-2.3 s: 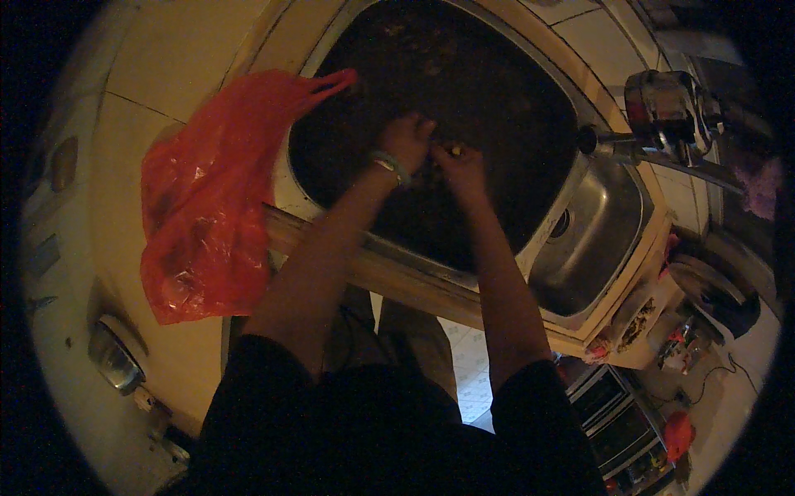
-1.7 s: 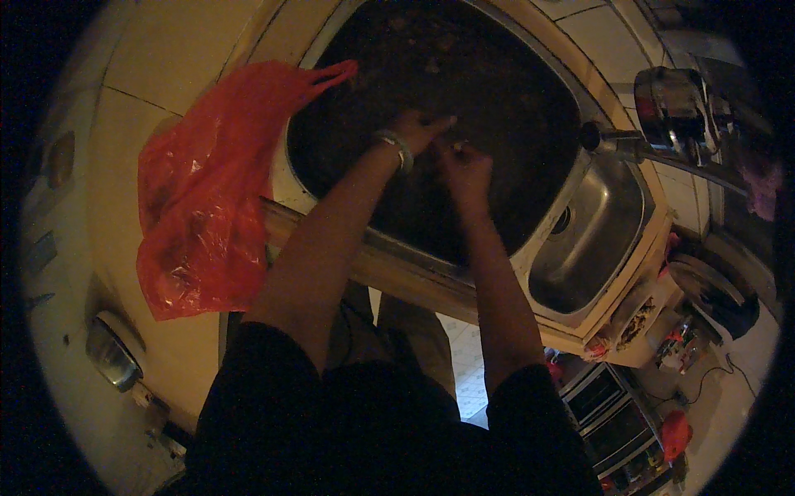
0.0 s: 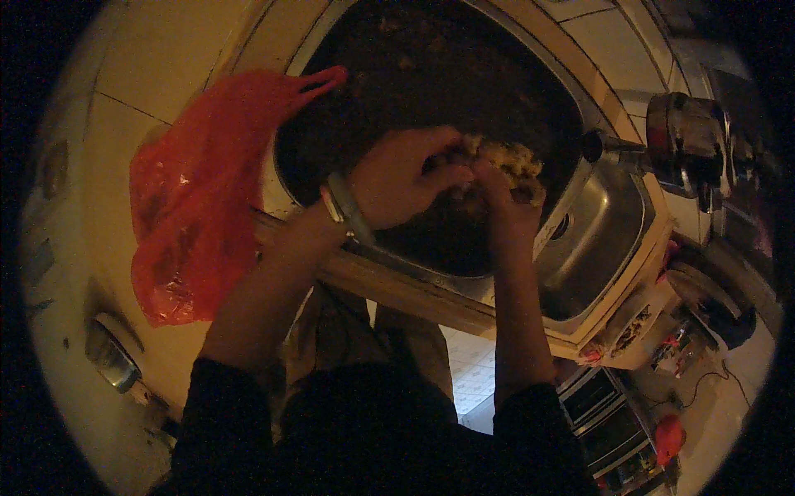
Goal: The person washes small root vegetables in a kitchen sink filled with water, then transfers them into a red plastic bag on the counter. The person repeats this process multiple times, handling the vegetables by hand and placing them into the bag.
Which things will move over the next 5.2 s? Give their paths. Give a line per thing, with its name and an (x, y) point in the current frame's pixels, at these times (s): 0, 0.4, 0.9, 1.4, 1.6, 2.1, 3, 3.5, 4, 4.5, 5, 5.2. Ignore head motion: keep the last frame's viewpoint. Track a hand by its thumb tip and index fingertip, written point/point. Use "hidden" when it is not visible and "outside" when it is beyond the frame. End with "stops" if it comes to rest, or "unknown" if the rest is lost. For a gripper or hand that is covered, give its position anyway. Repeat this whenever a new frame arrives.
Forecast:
bunch of knobby ginger roots: (503, 162) (506, 147) (467, 140) (454, 194) (456, 192) (483, 211) (480, 216) (472, 209) (441, 133) (510, 190) (542, 210) (610, 285)
left hand: (465, 174)/(464, 151) (438, 148)/(432, 138) (438, 129)/(442, 124) (434, 98)/(470, 114) (443, 117)/(459, 115) (453, 204)/(467, 165) (427, 193)/(433, 174) (401, 112)/(404, 97) (407, 106)/(410, 97) (387, 130)/(378, 111) (413, 207)/(414, 170) (421, 220)/(427, 180)
right hand: (479, 165)/(485, 158) (486, 146)/(484, 151) (451, 134)/(455, 132) (437, 200)/(457, 146) (416, 196)/(446, 161) (455, 217)/(464, 195) (437, 214)/(460, 185) (448, 229)/(464, 202) (425, 140)/(433, 133) (520, 191)/(526, 151) (538, 211)/(552, 192) (612, 281)/(621, 271)

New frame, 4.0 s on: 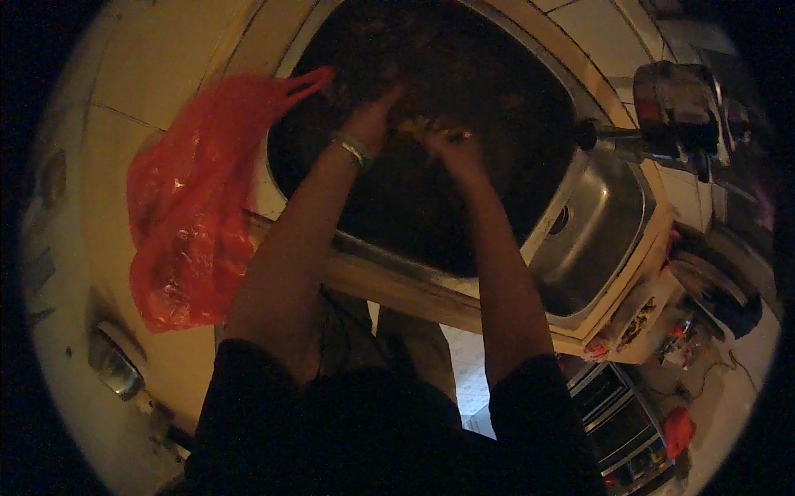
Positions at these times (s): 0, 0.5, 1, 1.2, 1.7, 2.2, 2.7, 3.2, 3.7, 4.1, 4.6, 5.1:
red plastic bag: (196, 202) (196, 202) (196, 202) (196, 202) (196, 202) (196, 202) (202, 211) (172, 219) (155, 224) (174, 224) (170, 210) (184, 205)
bunch of knobby ginger roots: (435, 130) (504, 182) (539, 203) (613, 277) (629, 312) hidden hidden hidden hidden hidden hidden hidden
left hand: (400, 105)/(402, 96) (378, 129)/(370, 110) (409, 205)/(409, 168) (418, 219)/(422, 179) (398, 197)/(402, 155) (409, 138)/(405, 101) (197, 230)/(189, 211) (126, 277)/(94, 248) (165, 284)/(153, 262) (178, 286)/(163, 267) (166, 252)/(150, 233) (169, 217)/(160, 204)
right hand: (419, 138)/(426, 131) (514, 182)/(518, 141) (535, 203)/(549, 184) (614, 274)/(623, 263) (646, 311)/(656, 315) (504, 232)/(521, 204) (303, 196)/(304, 180) (164, 216)/(167, 200) (176, 236)/(158, 217) (155, 221)/(157, 197) (120, 250)/(124, 238) (428, 85)/(428, 73)

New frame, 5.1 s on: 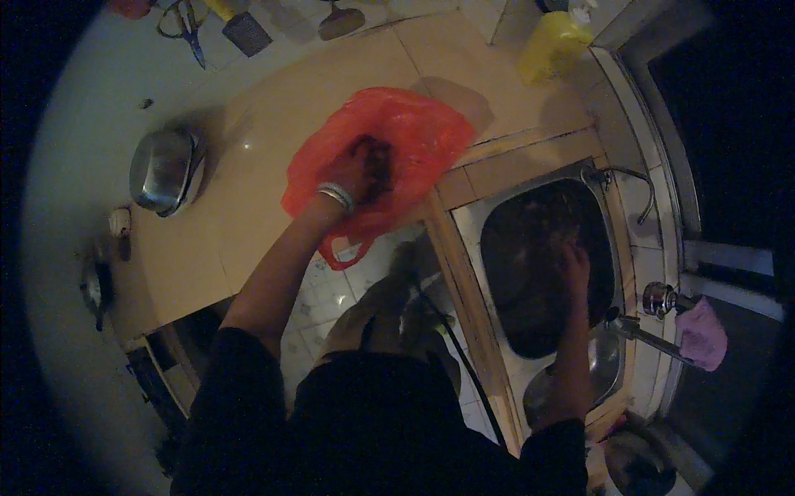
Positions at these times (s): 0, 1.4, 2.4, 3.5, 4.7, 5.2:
red plastic bag: (373, 165) (358, 165) (369, 161) (374, 161) (378, 166) (344, 181)
left hand: (379, 164)/(372, 148) (343, 164)/(343, 158) (380, 158)/(379, 145) (373, 153)/(377, 152) (518, 233)/(521, 220) (361, 192)/(363, 166)
right hand: (566, 245)/(564, 239) (546, 256)/(559, 253) (530, 270)/(552, 256) (520, 262)/(541, 249) (524, 274)/(543, 265) (413, 197)/(413, 184)

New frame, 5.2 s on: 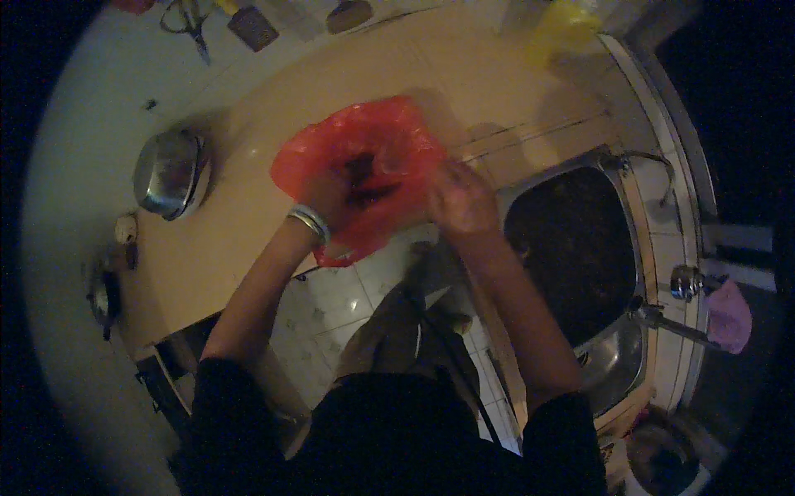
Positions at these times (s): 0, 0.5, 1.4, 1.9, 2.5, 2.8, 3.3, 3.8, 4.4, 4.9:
red plastic bag: (360, 174) (376, 177) (382, 175) (386, 169) (402, 139) stops
chunky ginger root: hidden hidden hidden hidden (377, 82) (435, 144) (561, 274) hidden hidden hidden
small ginger root piece: hidden hidden hidden hidden (419, 109) (524, 171) hidden hidden hidden hidden
left hand: (378, 185)/(379, 158) (353, 203)/(355, 179) (348, 164)/(358, 154) (343, 149)/(344, 134) (368, 65)/(375, 65) (424, 129)/(435, 129) (569, 265)/(570, 260) (546, 263)/(540, 258) (551, 262)/(553, 252) (545, 252)/(546, 241)
right hand: (434, 188)/(433, 174) (409, 186)/(412, 174) (405, 166)/(418, 164) (438, 122)/(435, 113) (407, 112)/(409, 101) (508, 175)/(513, 158) (592, 308)/(597, 293) (583, 284)/(582, 280) (548, 260)/(559, 259) (540, 262)/(549, 257)

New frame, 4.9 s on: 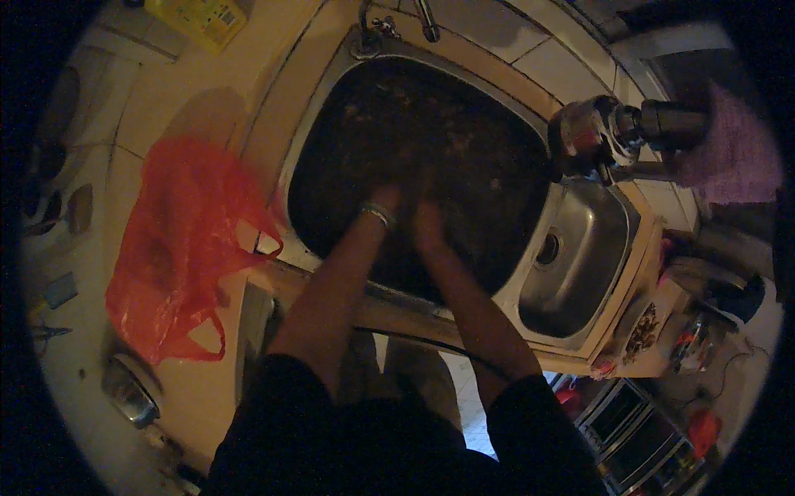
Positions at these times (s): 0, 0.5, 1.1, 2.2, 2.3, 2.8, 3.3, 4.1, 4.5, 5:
small knobby ginger root: hidden (415, 207) (445, 231) hidden hidden hidden hidden hidden hidden hidden
left hand: (413, 181)/(408, 166) (413, 170)/(425, 198) (440, 197)/(451, 196) (441, 189)/(436, 185) (437, 189)/(430, 189) (423, 184)/(416, 181) (411, 203)/(419, 186) (395, 189)/(387, 169) (425, 181)/(412, 180) (418, 179)/(415, 184)
right hand: (417, 194)/(424, 179) (459, 222)/(448, 212) (465, 227)/(461, 212) (436, 202)/(438, 203) (429, 208)/(430, 210) (436, 200)/(439, 189) (438, 199)/(443, 181) (436, 201)/(450, 177) (435, 188)/(443, 189) (426, 209)/(433, 196)

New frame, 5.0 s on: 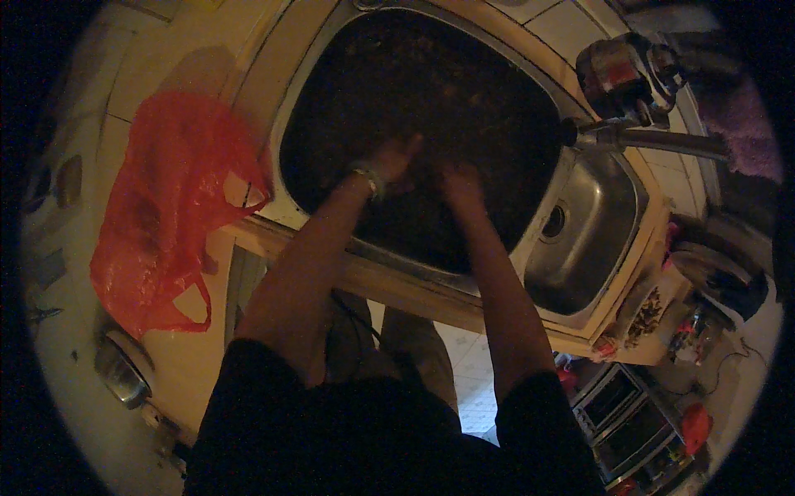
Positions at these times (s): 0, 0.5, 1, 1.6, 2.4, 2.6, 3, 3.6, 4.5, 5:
branched ginger root cluster: hidden (436, 171) (456, 185) (450, 156) (443, 181) (441, 174) (436, 176) (416, 188) (427, 151) (425, 122)
left hand: (421, 139)/(417, 145) (422, 124)/(453, 148) (448, 226)/(453, 146) (438, 168)/(438, 157) (454, 166)/(438, 156) (445, 156)/(435, 147) (439, 152)/(427, 155) (413, 145)/(434, 171) (426, 161)/(419, 140) (428, 126)/(423, 130)
right hand: (428, 171)/(436, 158) (489, 187)/(492, 165) (516, 183)/(539, 148) (470, 188)/(488, 172) (465, 210)/(472, 203) (478, 217)/(475, 216) (459, 208)/(462, 196) (476, 183)/(484, 177) (421, 163)/(427, 158) (447, 171)/(453, 172)

